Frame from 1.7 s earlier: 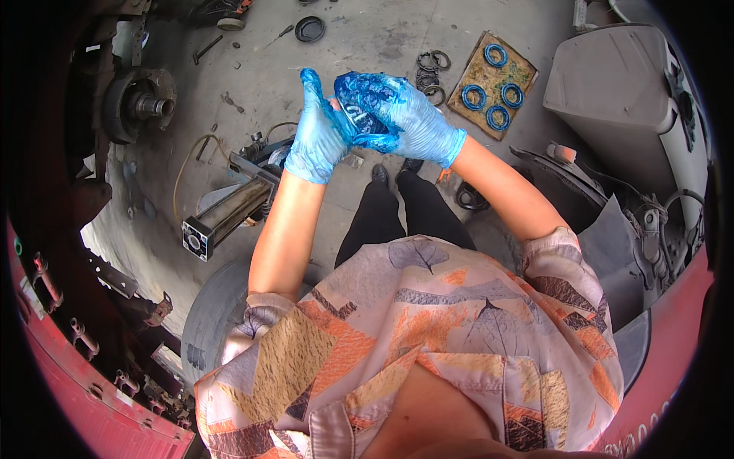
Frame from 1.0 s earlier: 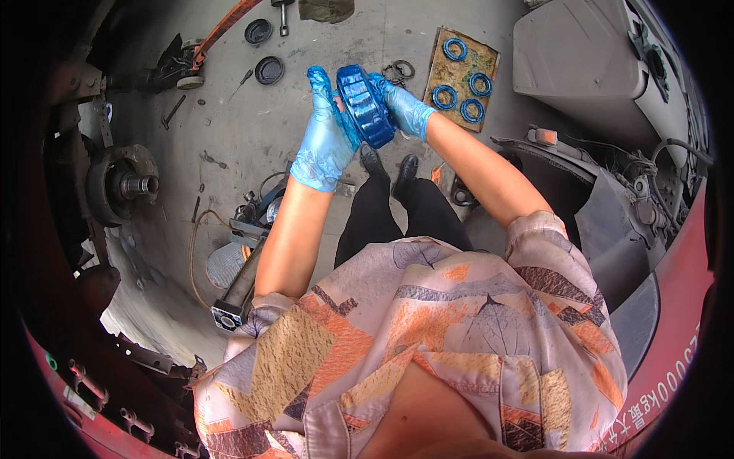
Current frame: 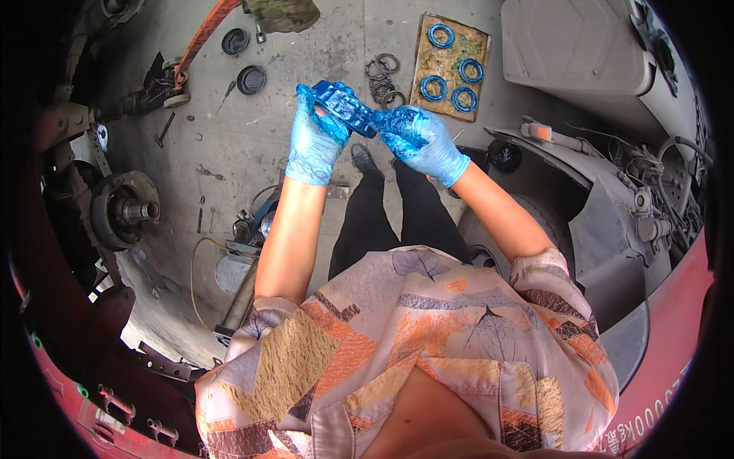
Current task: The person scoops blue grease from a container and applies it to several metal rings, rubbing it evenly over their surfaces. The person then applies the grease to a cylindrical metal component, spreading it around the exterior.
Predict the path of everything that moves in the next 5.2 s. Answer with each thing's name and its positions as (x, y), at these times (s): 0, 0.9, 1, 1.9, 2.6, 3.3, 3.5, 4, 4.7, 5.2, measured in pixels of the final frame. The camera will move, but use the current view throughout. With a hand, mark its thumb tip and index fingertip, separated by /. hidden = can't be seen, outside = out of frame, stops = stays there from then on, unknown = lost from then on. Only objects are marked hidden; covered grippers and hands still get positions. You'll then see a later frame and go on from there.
blue greased roller bearing ring: (345, 109) (388, 103) (389, 95) (389, 46) (419, 59) (470, 47) (473, 44) (469, 48) hidden hidden
left hand: (295, 87)/(330, 83) (342, 67)/(397, 74) (341, 63)/(391, 69) (366, 11)/(401, 33) (417, 39)/(424, 54) (477, 56)/(473, 48) (477, 53)/(477, 48) (474, 51)/(474, 49) (408, 64)/(409, 63) (373, 74)/(377, 74)
right hand: (382, 139)/(377, 128) (396, 78)/(380, 83) (387, 107)/(370, 97) (378, 53)/(392, 27) (435, 60)/(436, 57) (478, 81)/(472, 76) (483, 80)/(477, 75) (474, 75)/(469, 72) (459, 84)/(454, 80) (439, 86)/(433, 82)

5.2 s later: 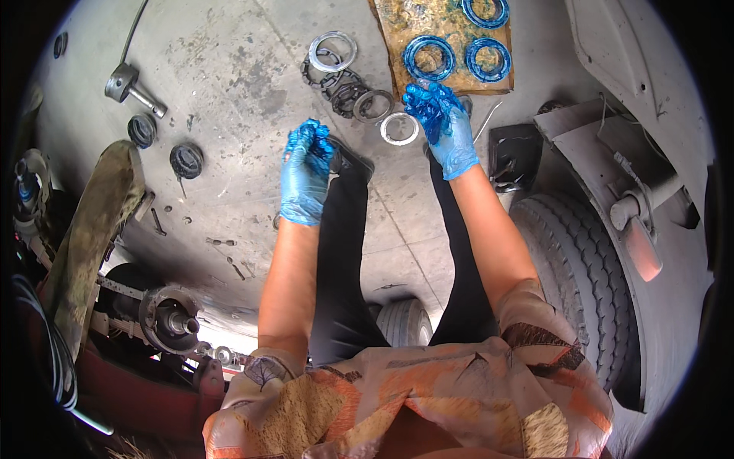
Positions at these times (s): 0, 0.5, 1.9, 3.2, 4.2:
left hand: (303, 134)/(310, 125) (234, 251)/(262, 229) (228, 441)/(215, 425) outside/(318, 458) outside/(313, 457)
right hand: (439, 91)/(423, 82) (370, 174)/(327, 158) (201, 445)/(209, 436) (330, 458)/outside outside

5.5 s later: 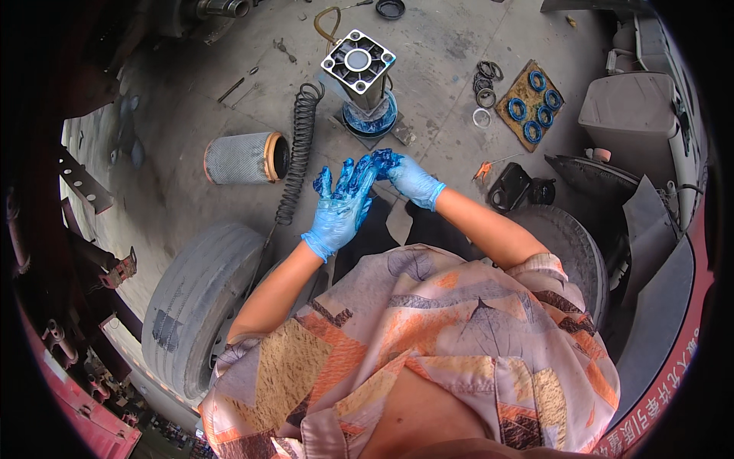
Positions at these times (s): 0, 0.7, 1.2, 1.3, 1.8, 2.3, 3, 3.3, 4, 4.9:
left hand: (366, 199)/(371, 166) (371, 141)/(368, 124) (355, 126)/(355, 118) stops
right hand: (373, 164)/(364, 162) (395, 116)/(393, 115) (384, 96)/(379, 93) (383, 93)/(379, 91) (400, 95)/(390, 83) (392, 134)/(387, 127) (359, 92)/(353, 85) (370, 85)/(368, 79) (381, 136)/(374, 123) (383, 128)/(380, 119)

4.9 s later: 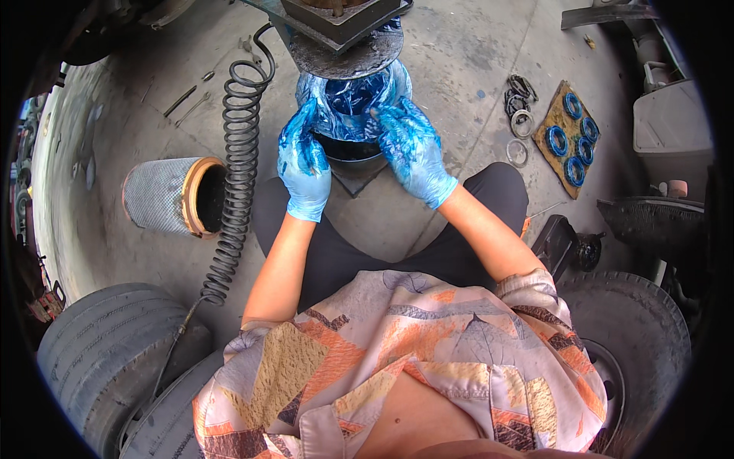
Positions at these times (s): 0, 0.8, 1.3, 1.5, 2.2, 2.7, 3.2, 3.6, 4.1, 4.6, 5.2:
left hand: (311, 135)/(311, 113) (310, 138)/(310, 112) (311, 137)/(309, 113) (311, 135)/(310, 111) (371, 124)/(344, 73) (358, 182)/(346, 130) (269, 89)/(295, 67) (282, 115)/(293, 88) (286, 130)/(300, 91) (362, 168)/(361, 131) (319, 114)/(341, 93)
right hand: (381, 137)/(375, 114) (395, 157)/(380, 123) (394, 151)/(378, 123) (429, 130)/(404, 104) (395, 80)/(394, 54) (379, 82)/(377, 54) (382, 83)/(380, 54) (380, 82)/(378, 55) stops

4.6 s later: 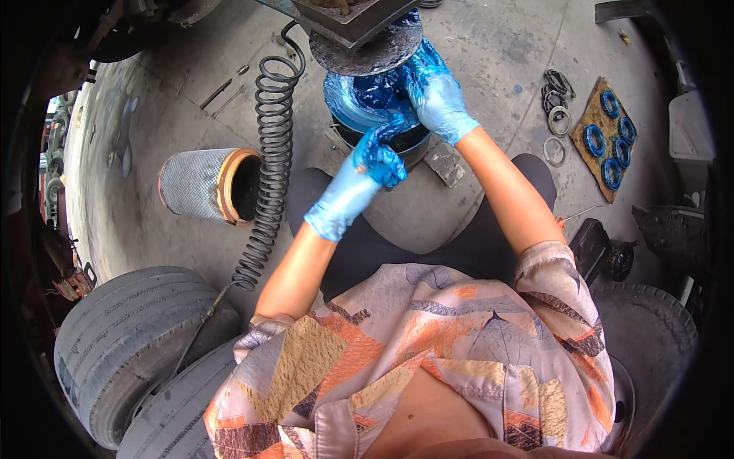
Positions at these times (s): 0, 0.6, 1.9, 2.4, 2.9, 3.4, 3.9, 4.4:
left hand: (391, 163)/(391, 125) (349, 109)/(371, 88) (416, 139)/(395, 95) (402, 119)/(425, 85) (404, 124)/(420, 75) (401, 131)/(439, 91) (423, 143)/(440, 108) (376, 120)/(433, 91)
right hand: (410, 75)/(405, 48) (408, 73)/(407, 46) (416, 93)/(410, 62) (434, 132)/(448, 95) (495, 89)/(482, 69) (461, 96)/(447, 79) (425, 119)/(442, 73) (505, 65)/(491, 43)

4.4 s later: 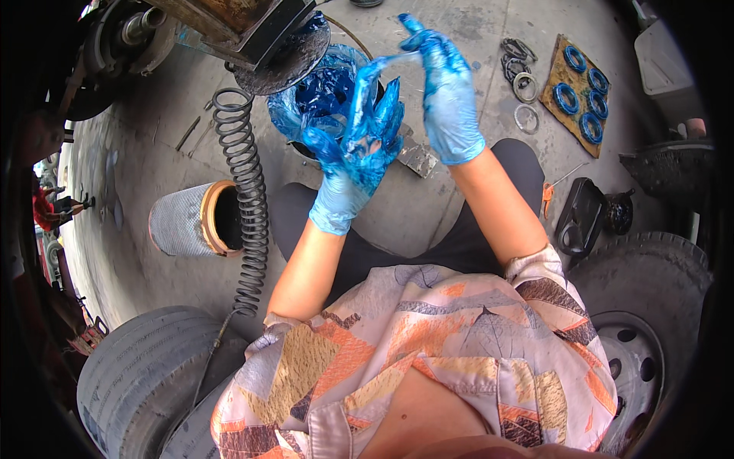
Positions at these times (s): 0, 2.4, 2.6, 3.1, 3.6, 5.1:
left hand: (306, 130)/(367, 87) (321, 91)/(289, 80) (322, 91)/(288, 80) (318, 92)/(290, 80) (316, 91)/(292, 81) (238, 124)/(234, 93)
right hand: (426, 39)/(410, 22) (385, 80)/(383, 58) (390, 94)/(392, 85) (391, 71)/(353, 79) (405, 34)/(368, 29) (323, 159)/(306, 140)

